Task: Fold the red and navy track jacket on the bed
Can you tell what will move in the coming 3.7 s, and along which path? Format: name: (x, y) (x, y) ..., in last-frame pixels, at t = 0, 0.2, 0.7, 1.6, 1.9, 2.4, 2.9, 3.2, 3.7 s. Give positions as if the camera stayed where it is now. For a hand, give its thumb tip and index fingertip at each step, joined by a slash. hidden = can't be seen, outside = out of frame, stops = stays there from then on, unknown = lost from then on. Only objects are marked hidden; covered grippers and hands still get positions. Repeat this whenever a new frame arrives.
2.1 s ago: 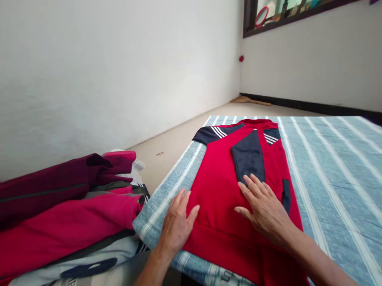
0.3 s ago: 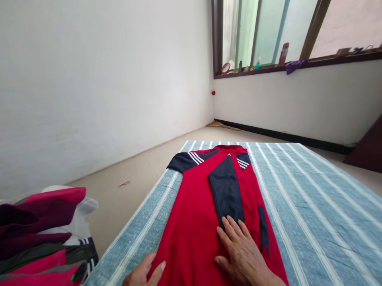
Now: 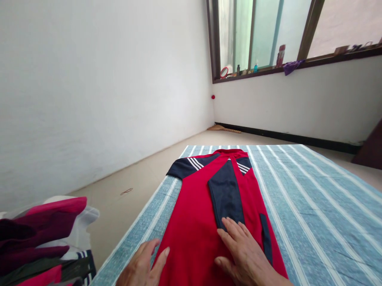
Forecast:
red and navy track jacket: (215, 211) (215, 211) (215, 211) (214, 188) (212, 190) stops
left hand: (165, 251)/(162, 244) (205, 224)/(203, 214) (227, 181)/(222, 175) (234, 185)/(222, 175) stops
right hand: (218, 259)/(216, 232) (229, 216)/(227, 201) (227, 205)/(232, 191) (235, 157)/(235, 158) (231, 150)/(232, 151) (229, 153)/(230, 151) (230, 155)/(231, 153) stops

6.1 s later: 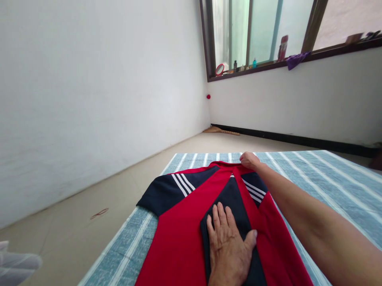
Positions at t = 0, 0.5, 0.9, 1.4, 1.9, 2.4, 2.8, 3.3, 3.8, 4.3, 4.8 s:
right hand: (236, 165)/(237, 161) (240, 163)/(243, 162) (239, 161)/(241, 160) (239, 156)/(241, 156) (241, 157)/(242, 158) (235, 160)/(237, 159) (233, 161)/(235, 160) (232, 164)/(235, 163) (229, 163)/(232, 161) (229, 160)/(231, 158) (230, 160)/(233, 157)

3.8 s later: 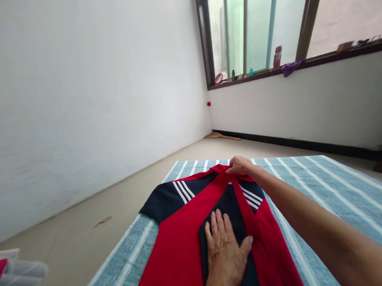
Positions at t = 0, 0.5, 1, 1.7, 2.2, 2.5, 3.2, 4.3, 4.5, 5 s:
right hand: (228, 170)/(231, 168) (228, 167)/(231, 164) (229, 166)/(232, 164) (226, 178)/(229, 176) (247, 175)/(249, 172) (249, 173)/(251, 170) (245, 173)/(248, 170) (244, 177)/(245, 172) stops

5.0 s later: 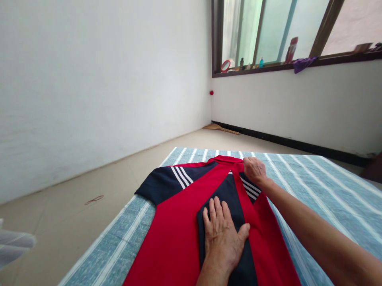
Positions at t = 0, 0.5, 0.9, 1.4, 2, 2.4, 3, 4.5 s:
red and navy track jacket: (209, 222) (208, 223) (208, 222) (205, 239) stops
right hand: (240, 167)/(243, 164) (235, 168)/(237, 165) (234, 168)/(236, 165) (235, 192)/(231, 188) outside outside outside unknown

